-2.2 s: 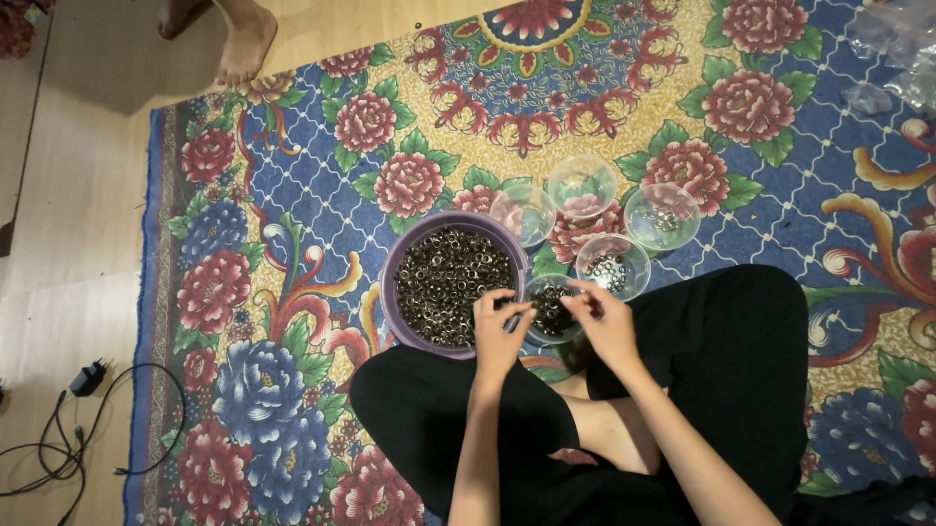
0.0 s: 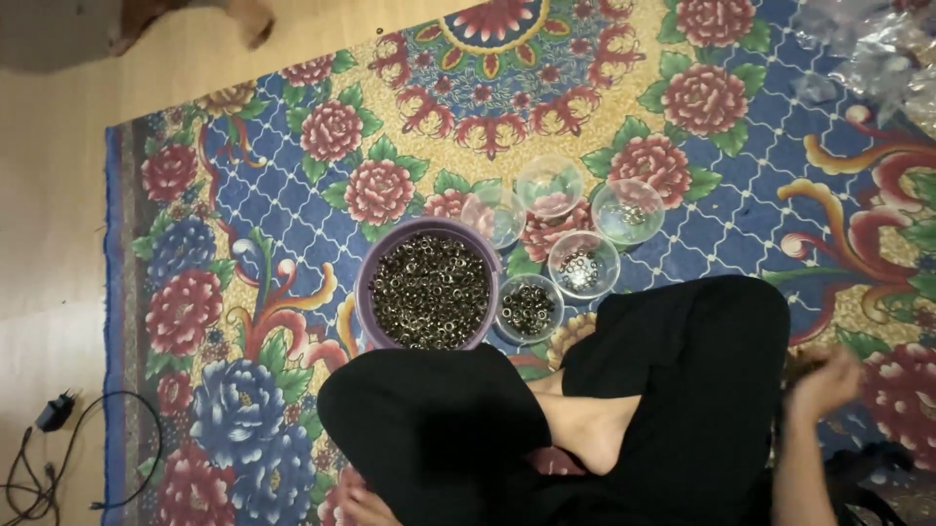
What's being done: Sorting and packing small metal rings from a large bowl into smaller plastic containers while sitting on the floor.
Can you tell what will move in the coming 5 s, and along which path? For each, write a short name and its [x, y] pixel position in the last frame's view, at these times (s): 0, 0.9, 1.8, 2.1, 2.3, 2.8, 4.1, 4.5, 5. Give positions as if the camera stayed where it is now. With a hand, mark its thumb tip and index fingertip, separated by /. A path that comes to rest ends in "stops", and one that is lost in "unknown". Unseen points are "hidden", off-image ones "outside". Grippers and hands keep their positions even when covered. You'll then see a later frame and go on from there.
left hand: [304, 486]/[300, 475] [461, 320]/[462, 320] [513, 326]/[520, 313] [528, 331]/[531, 320] [528, 331]/[533, 319] [523, 328]/[520, 316] [518, 336]/[524, 325] [520, 338]/[526, 325] [508, 326]/[516, 319]
right hand: [837, 345]/[827, 345] [543, 343]/[532, 327] [543, 331]/[540, 312] [536, 340]/[533, 324] [541, 335]/[540, 324] [551, 325]/[545, 317] [544, 296]/[545, 294] [567, 285]/[569, 279] [594, 288]/[592, 267]

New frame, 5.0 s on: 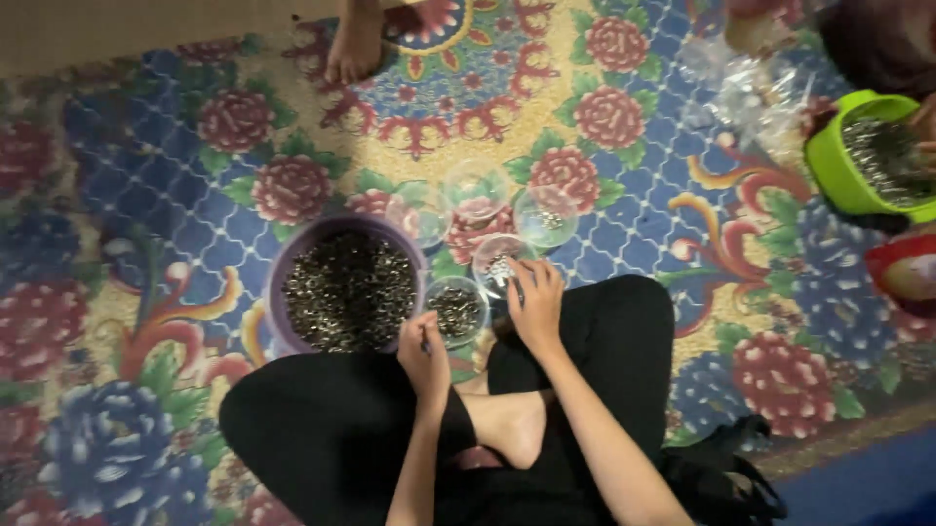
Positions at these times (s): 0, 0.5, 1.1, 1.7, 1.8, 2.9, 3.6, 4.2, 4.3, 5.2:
left hand: [423, 322]/[432, 314] [407, 301]/[399, 282] [408, 296]/[404, 294] [449, 328]/[450, 320] [451, 328]/[452, 319] [459, 329]/[461, 320] [446, 328]/[450, 316] [442, 328]/[445, 316] [438, 331]/[447, 323] [380, 309]/[382, 304]
right hand: [509, 283]/[507, 262] [486, 303]/[475, 289] [465, 319]/[458, 305] [469, 314]/[464, 310] [489, 302]/[486, 296] [466, 327]/[460, 320] [499, 299]/[503, 278] [461, 330]/[460, 327] [474, 319]/[475, 318] [475, 319]/[466, 300]

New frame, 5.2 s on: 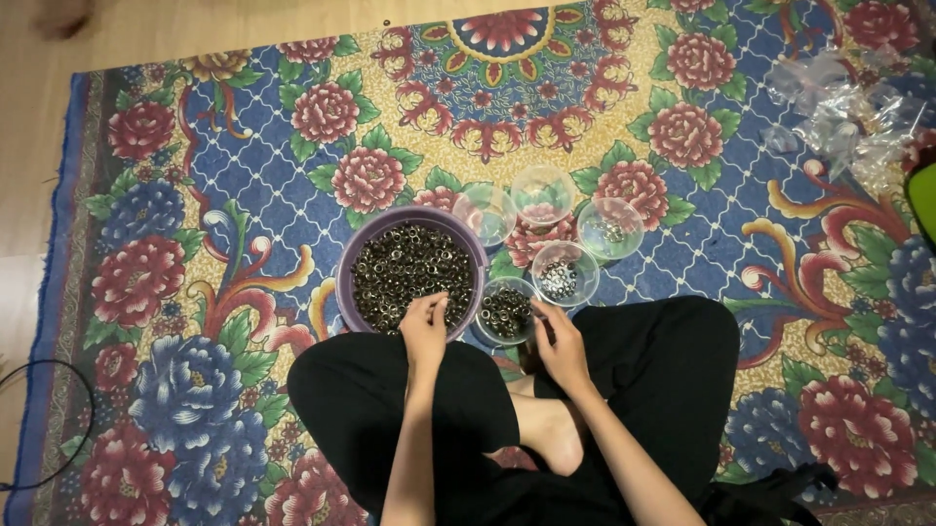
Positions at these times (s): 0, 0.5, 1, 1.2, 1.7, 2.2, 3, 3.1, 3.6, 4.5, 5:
left hand: [443, 300]/[446, 296] [421, 296]/[419, 290] [509, 335]/[513, 332] [507, 332]/[509, 317] [505, 336]/[506, 313] [510, 336]/[510, 317] [504, 327]/[499, 325] [504, 328]/[502, 325] [483, 315]/[487, 315] [452, 292]/[454, 290] [509, 331]/[511, 339]
right hand: [536, 321]/[529, 301] [533, 325]/[524, 306] [511, 341]/[511, 331] [515, 335]/[516, 331] [511, 340]/[511, 328] [513, 340]/[512, 332] [518, 331]/[525, 331] [516, 335]/[528, 331] [533, 322]/[533, 326] [533, 318]/[534, 299] [510, 341]/[510, 329]

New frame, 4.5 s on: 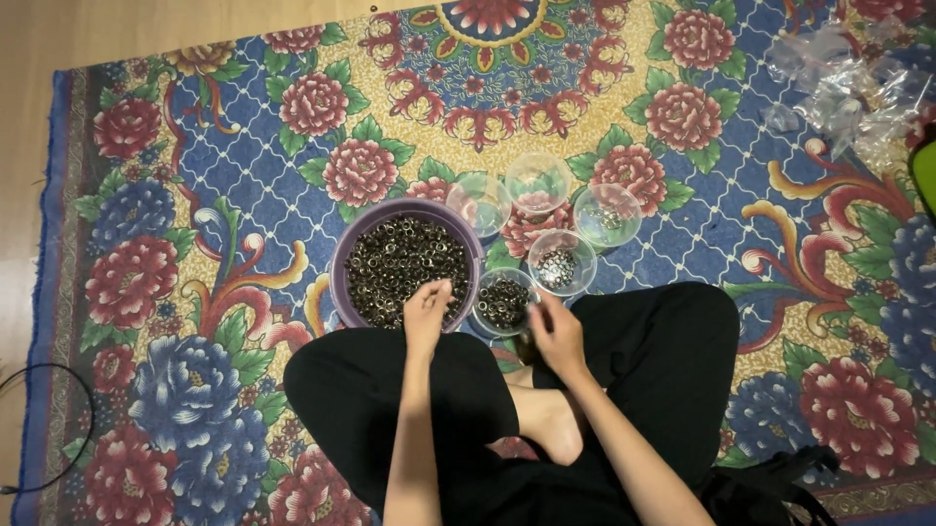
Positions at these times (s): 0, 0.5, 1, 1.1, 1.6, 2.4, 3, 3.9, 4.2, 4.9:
clear plastic cup with a few metal pieces: [607, 215] [607, 215] [607, 215] [607, 215] [607, 215] [607, 215] [607, 215] [607, 215] [607, 215] [602, 241]
clear plastic cup with silver pieces: [562, 263] [562, 263] [562, 263] [562, 263] [562, 263] [562, 263] [562, 263] [562, 263] [562, 263] [556, 285]
left hand: [447, 283]/[448, 282] [505, 322]/[508, 330] [425, 293]/[422, 286] [432, 299]/[425, 284] [440, 290]/[437, 282] [500, 320]/[499, 308] [503, 322]/[504, 312] [498, 331]/[499, 290] [444, 298]/[448, 281] [429, 301]/[425, 295]
right hand: [529, 308]/[530, 289] [506, 332]/[506, 320] [521, 310]/[523, 284] [522, 311]/[521, 286] [520, 314]/[517, 292] [505, 328]/[506, 321] [507, 323]/[508, 313] [506, 327]/[505, 324] [589, 250]/[587, 247] [602, 279]/[591, 272]

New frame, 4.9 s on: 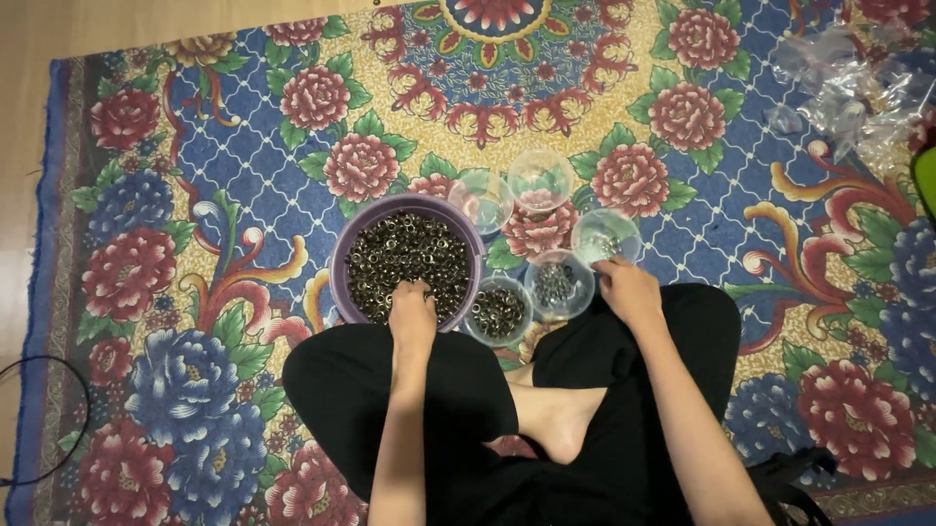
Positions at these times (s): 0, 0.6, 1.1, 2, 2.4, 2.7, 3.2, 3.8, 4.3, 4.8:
clear plastic cup with a few metal pieces: [605, 241] [584, 223] stops
left hand: [430, 299]/[427, 293] [423, 293]/[424, 293] [431, 279]/[429, 273] [421, 277]/[422, 268] [419, 276]/[420, 266] [418, 276]/[420, 265] [434, 282]/[438, 274] [447, 287]/[452, 281] [447, 286]/[452, 280] [460, 295]/[464, 289]
right hand: [605, 279]/[594, 272] [609, 277]/[584, 244] [529, 280]/[516, 261] [450, 283]/[448, 276] [527, 271]/[535, 266] [527, 290]/[533, 278] [448, 298]/[446, 281] [457, 309]/[464, 290] [462, 303]/[466, 293] [470, 317]/[477, 294]

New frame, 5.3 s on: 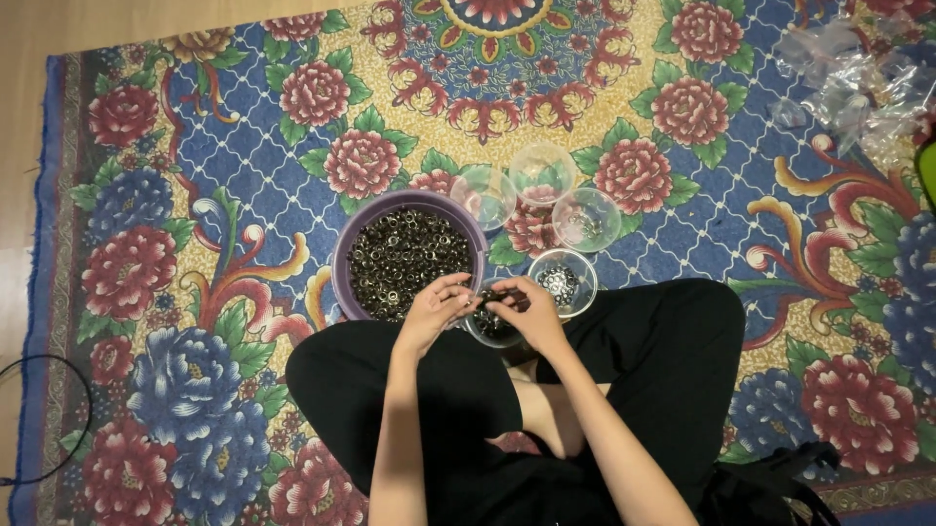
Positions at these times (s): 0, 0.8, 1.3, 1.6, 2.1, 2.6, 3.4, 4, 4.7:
left hand: [469, 299]/[467, 276] [441, 290]/[432, 282] [441, 280]/[441, 281] [451, 281]/[456, 281] [477, 303]/[476, 301] [476, 302]/[471, 290] [432, 285]/[429, 274] [446, 282]/[444, 279] [446, 289]/[436, 281]
right hand: [488, 307]/[495, 289] [504, 296]/[518, 308] [520, 280]/[519, 293] [501, 294]/[497, 280] [475, 311]/[473, 297] [488, 304]/[491, 294] [492, 311]/[508, 319] [493, 308]/[492, 306] [491, 310]/[506, 316]

